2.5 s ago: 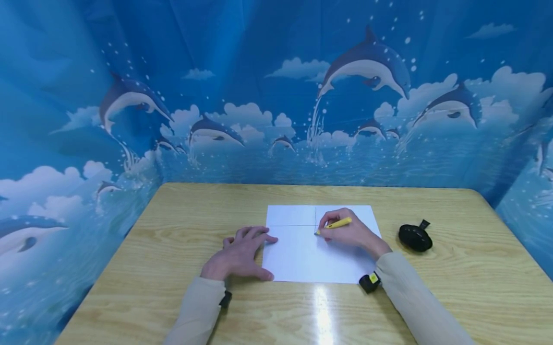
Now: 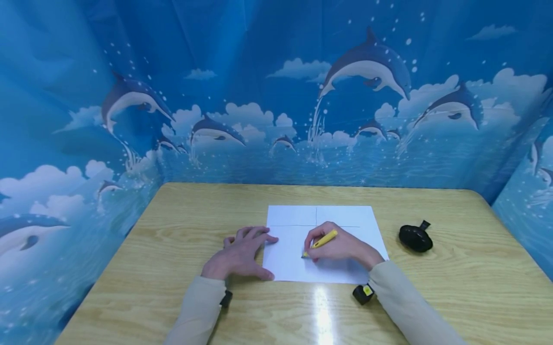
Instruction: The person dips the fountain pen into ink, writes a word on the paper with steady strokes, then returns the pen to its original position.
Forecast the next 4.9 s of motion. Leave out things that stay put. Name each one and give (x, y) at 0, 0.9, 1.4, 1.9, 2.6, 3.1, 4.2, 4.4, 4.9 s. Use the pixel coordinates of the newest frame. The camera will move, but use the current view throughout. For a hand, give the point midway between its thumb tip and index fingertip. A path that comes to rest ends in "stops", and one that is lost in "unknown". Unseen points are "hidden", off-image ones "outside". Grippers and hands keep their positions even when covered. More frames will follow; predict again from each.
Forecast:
yellow fountain pen: (321, 243) (311, 249) (307, 253) (306, 253) (330, 232) (339, 223) stops
right hand: (306, 254) (296, 262) (292, 266) (291, 266) (311, 237) (324, 225) (321, 226) stops

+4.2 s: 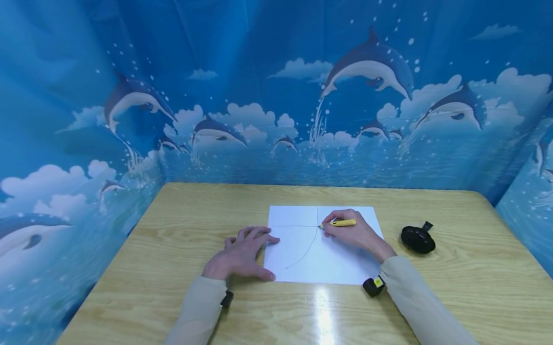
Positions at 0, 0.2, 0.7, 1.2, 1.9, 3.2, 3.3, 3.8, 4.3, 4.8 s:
yellow fountain pen: (339, 223) (339, 223) (340, 226) (340, 227) (341, 229) (348, 236) (348, 236) (350, 239) (354, 242) (358, 245)
right hand: (323, 226) (323, 227) (324, 230) (325, 231) (326, 234) (330, 244) (331, 244) (333, 247) (336, 251) (340, 254)

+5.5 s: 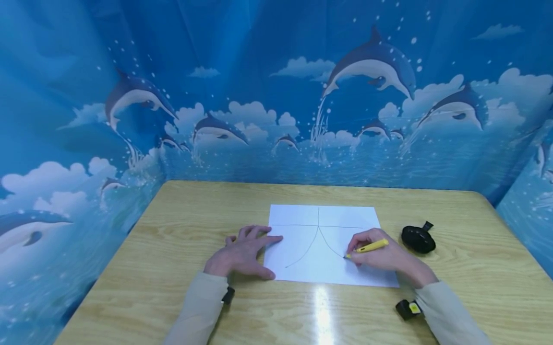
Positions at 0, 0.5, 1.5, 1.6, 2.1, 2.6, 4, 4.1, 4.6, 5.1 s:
yellow fountain pen: (367, 249) (371, 252) (381, 254) (381, 254) (381, 254) (391, 248) (410, 241) (413, 241) (436, 240) (443, 239)
right hand: (348, 258) (353, 261) (361, 265) (361, 265) (362, 263) (370, 245) (407, 242) (411, 242) (436, 242) (443, 240)

